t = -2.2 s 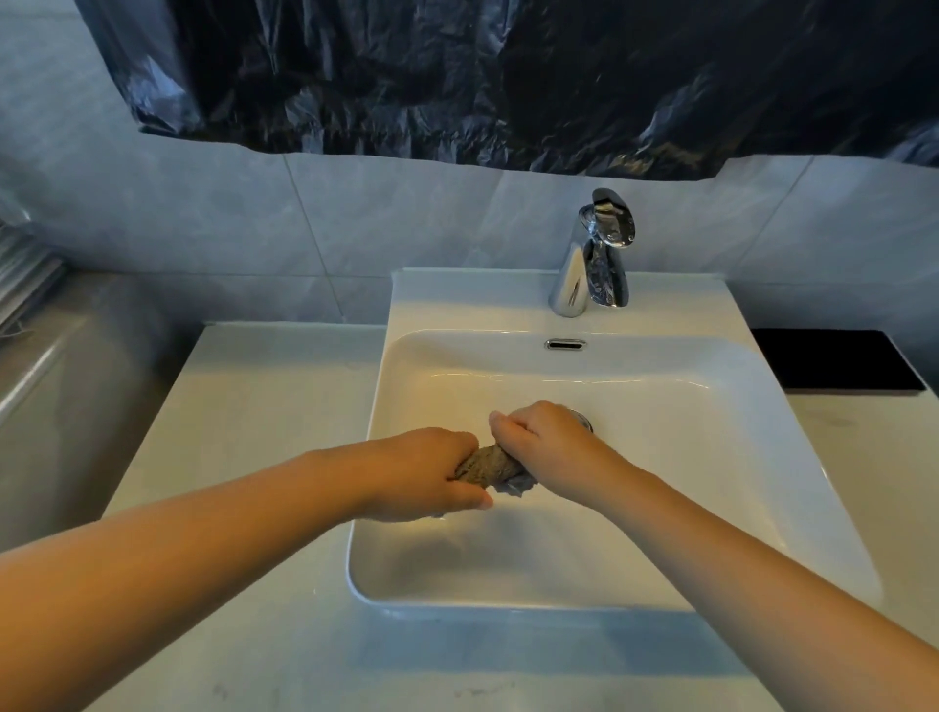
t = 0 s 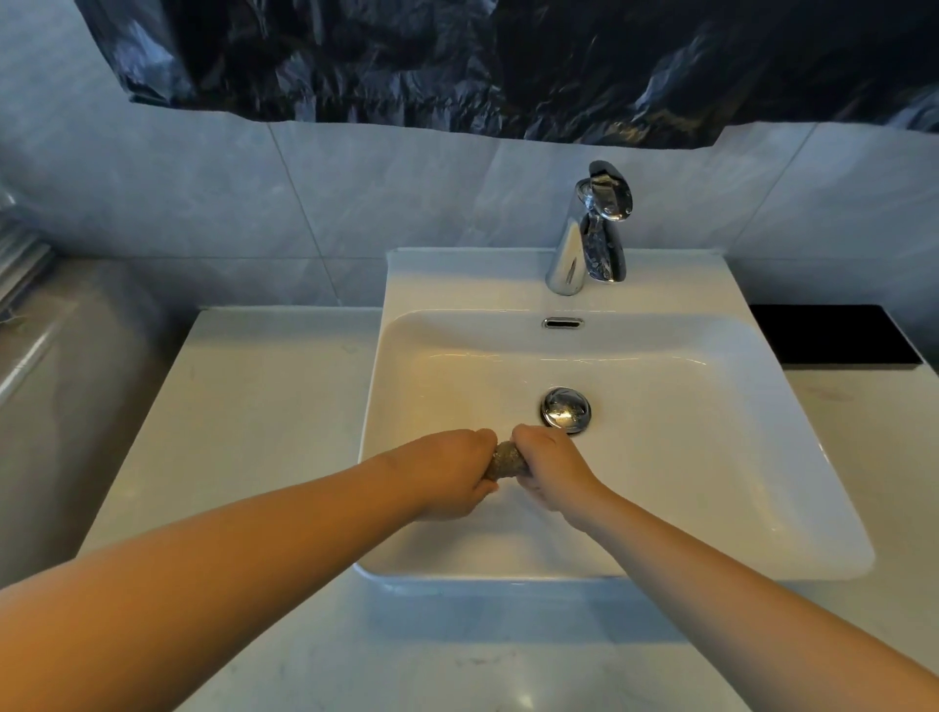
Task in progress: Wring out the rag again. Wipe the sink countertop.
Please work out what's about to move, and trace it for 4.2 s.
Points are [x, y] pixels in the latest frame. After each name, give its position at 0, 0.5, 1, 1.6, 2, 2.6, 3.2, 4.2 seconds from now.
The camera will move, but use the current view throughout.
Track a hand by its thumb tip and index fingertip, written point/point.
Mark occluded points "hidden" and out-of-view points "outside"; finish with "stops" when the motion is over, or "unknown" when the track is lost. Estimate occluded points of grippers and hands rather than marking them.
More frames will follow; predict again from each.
gray rag: [506, 460] [498, 446] [404, 431] [294, 459] [338, 430] [322, 459] [296, 437] [220, 530]
left hand: [500, 479]/[488, 465] [489, 457]/[478, 444] [364, 454]/[378, 450] [118, 533]/[136, 511] [142, 556]/[156, 502] [148, 562]/[162, 540] [152, 569]/[167, 531] [146, 569]/[163, 538]
right hand: [520, 444]/[519, 457] [513, 430]/[512, 450] [441, 404]/[439, 386] [285, 449]/[304, 426] [343, 449]/[345, 440] [322, 477]/[328, 465] [303, 452]/[303, 436] [239, 549]/[228, 523]

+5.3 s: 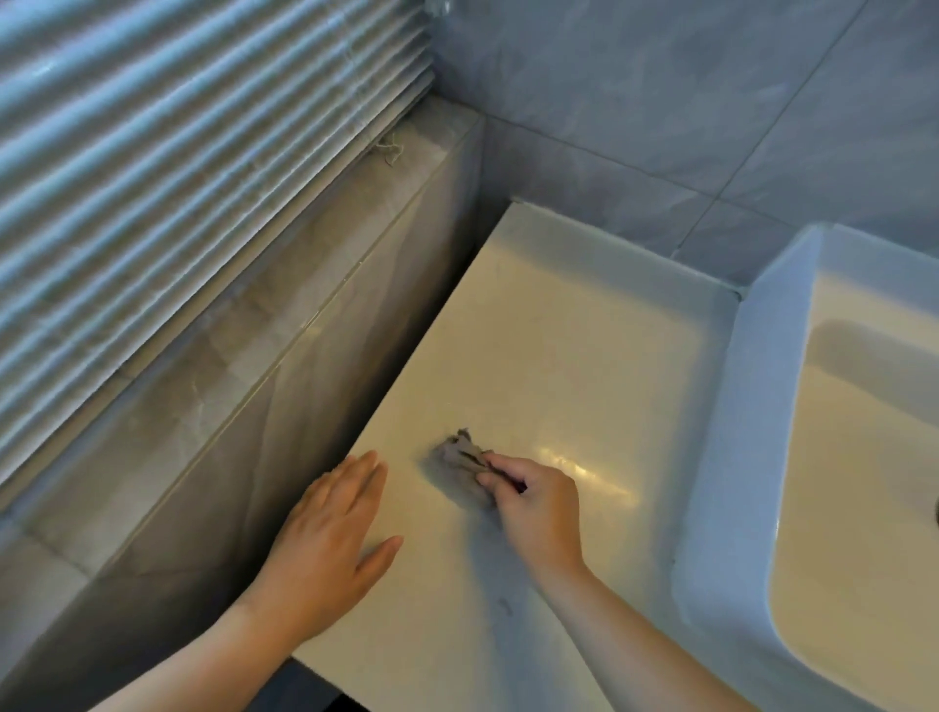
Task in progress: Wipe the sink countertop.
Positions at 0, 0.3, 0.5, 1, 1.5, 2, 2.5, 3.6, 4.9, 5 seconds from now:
gray rag: [468, 461] [528, 335] [493, 351] [410, 429] [451, 298] [361, 417] [324, 520] [405, 522] [568, 472] [573, 480]
left hand: [402, 531]/[381, 463] [395, 557]/[367, 478] [397, 551]/[367, 481] [374, 539]/[366, 495] [367, 537]/[370, 484] [288, 578]/[283, 519] [280, 609]/[279, 541] [344, 636]/[335, 537] [379, 658]/[372, 545] [383, 650]/[372, 543]
right hand: [486, 474]/[481, 452] [541, 352]/[540, 335] [510, 364]/[504, 344] [430, 440]/[424, 418] [464, 308]/[461, 292] [377, 431]/[368, 413] [346, 519]/[334, 500] [429, 536]/[421, 507] [585, 497]/[590, 470] [594, 496]/[593, 471]

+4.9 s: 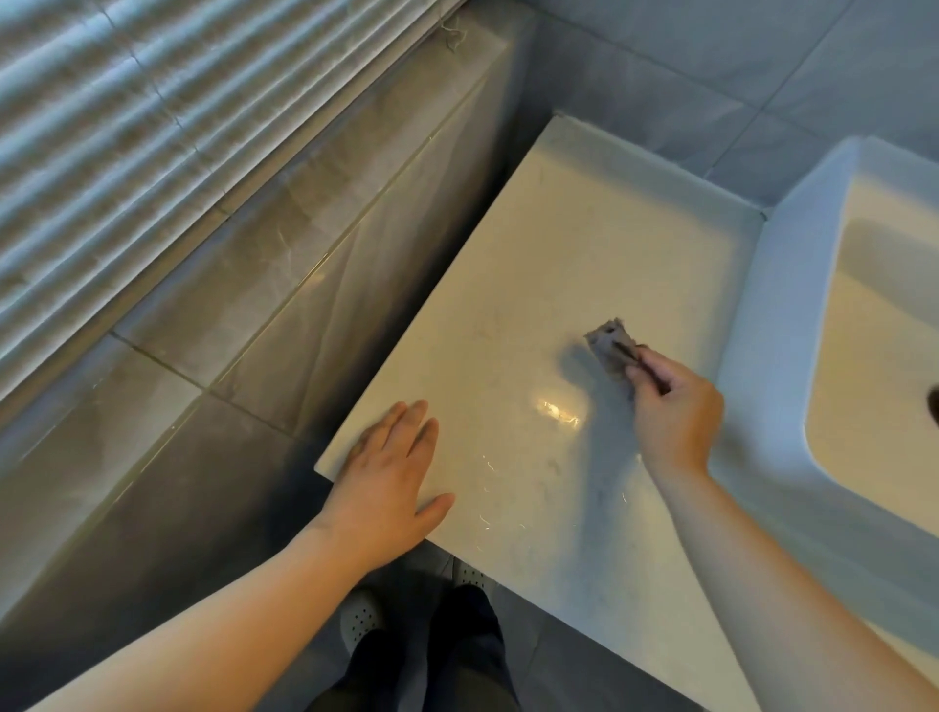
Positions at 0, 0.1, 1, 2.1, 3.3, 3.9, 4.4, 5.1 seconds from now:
gray rag: [615, 351] [614, 364] [661, 410] [692, 482] [633, 479] [515, 512] [577, 422] [452, 500]
left hand: [455, 488]/[434, 409] [456, 485]/[434, 406] [455, 488]/[434, 413] [460, 496]/[436, 410] [375, 556]/[366, 452] [373, 556]/[366, 451] [378, 552]/[366, 451] [322, 554]/[306, 491]
right hand: [631, 371]/[635, 349] [635, 376]/[633, 355] [673, 428]/[676, 412] [703, 502]/[714, 485] [637, 499]/[643, 483] [524, 532]/[539, 503] [582, 438]/[588, 420] [466, 510]/[475, 480]

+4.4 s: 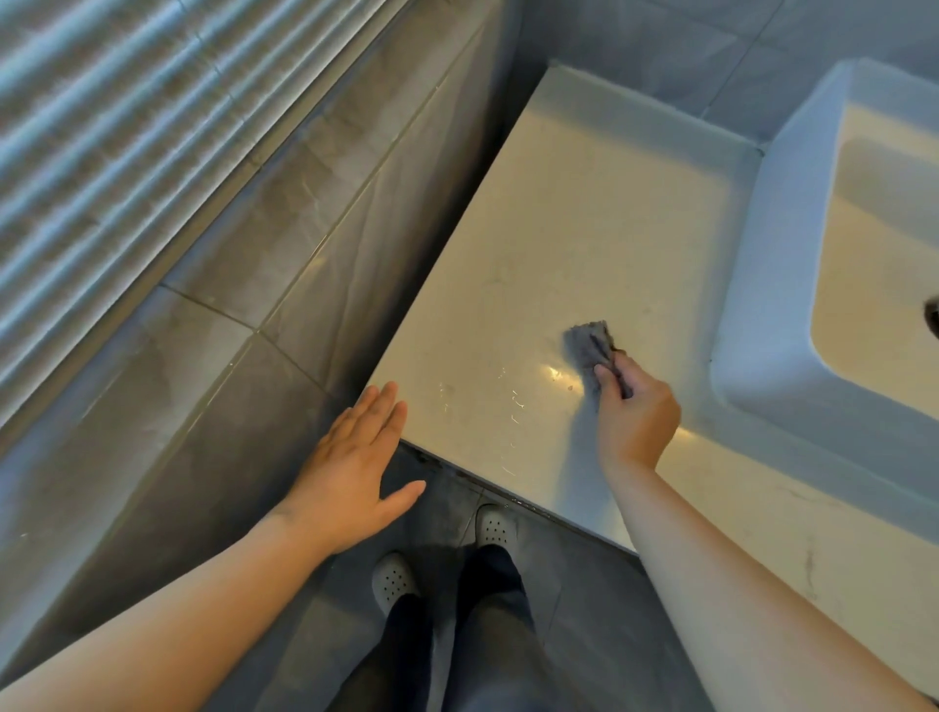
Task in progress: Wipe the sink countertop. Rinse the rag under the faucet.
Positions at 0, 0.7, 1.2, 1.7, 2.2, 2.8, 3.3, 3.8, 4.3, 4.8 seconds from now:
gray rag: [594, 355] [486, 426] [524, 326] [390, 453] [449, 275] [357, 445] [620, 350] [526, 359] [532, 488] [849, 467]
left hand: [422, 477]/[400, 392] [369, 485]/[347, 434] [365, 491]/[340, 458] [326, 526]/[303, 496] [313, 530]/[291, 506] [301, 530]/[280, 505] [384, 470]/[359, 421] [414, 468]/[390, 402] [407, 477]/[400, 422] [640, 444]/[635, 392]
right hand: [601, 369]/[604, 353] [500, 433]/[506, 407] [535, 341]/[536, 322] [410, 456]/[403, 426] [461, 286]/[459, 265] [380, 448]/[366, 429] [626, 342]/[634, 327] [534, 377]/[530, 361] [534, 475]/[528, 458] [881, 427]/[853, 439]

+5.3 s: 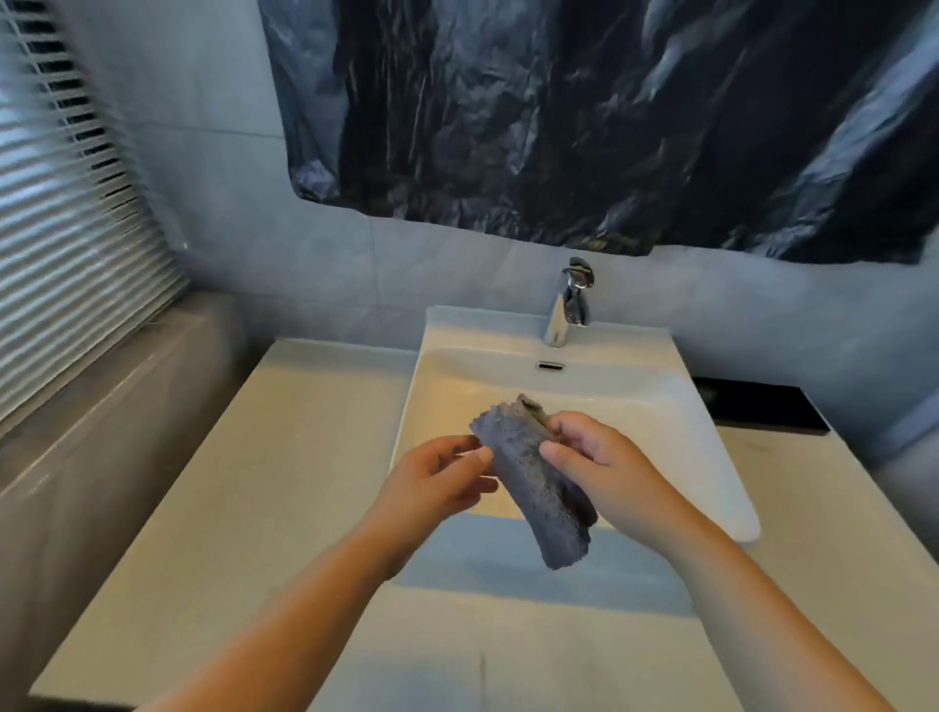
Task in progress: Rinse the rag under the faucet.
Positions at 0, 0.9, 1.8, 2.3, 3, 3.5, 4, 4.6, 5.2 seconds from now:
gray rag: [536, 477] [574, 387] [525, 392] [526, 390] [526, 392] [532, 390] [546, 379] [566, 400] [518, 397]
left hand: [490, 451]/[497, 450] [528, 375]/[526, 364] [521, 343]/[515, 351] [518, 345]/[514, 351] [524, 348]/[520, 357] [533, 342]/[535, 350] [515, 334]/[523, 337] [543, 365]/[524, 361] [524, 348]/[507, 368]
right hand: [540, 438]/[535, 450] [606, 352]/[611, 358] [592, 291]/[589, 298] [574, 284]/[578, 273] [562, 348]/[555, 346] [551, 367]/[545, 361] [590, 363]/[582, 363] [626, 354]/[617, 364] [572, 361]/[562, 357]

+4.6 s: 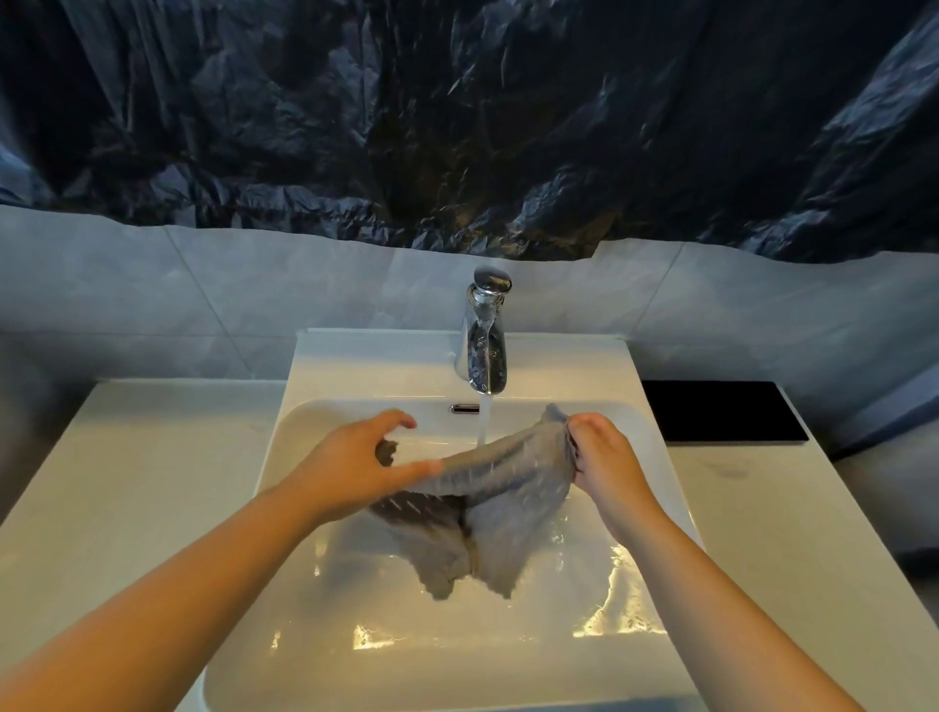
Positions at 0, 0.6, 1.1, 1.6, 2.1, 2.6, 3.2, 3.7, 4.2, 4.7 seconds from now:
gray rag: [478, 499] [409, 499] [435, 507] [453, 484] [439, 500] [437, 485] [458, 478] [452, 493] [460, 483] [452, 492]
left hand: [440, 457]/[419, 436] [413, 427]/[393, 452] [458, 440]/[469, 461] [431, 411]/[439, 417] [458, 427]/[465, 448] [447, 413]/[459, 430] [451, 430]/[429, 442] [462, 433]/[472, 456] [451, 475]/[440, 473] [453, 447]/[438, 454]
right hand: [564, 415]/[552, 429] [490, 427]/[475, 422] [501, 429]/[490, 420] [501, 445]/[493, 448] [498, 433]/[494, 428] [490, 460]/[484, 462] [519, 443]/[507, 451] [504, 458]/[499, 442] [498, 438]/[486, 442] [495, 425]/[484, 418]

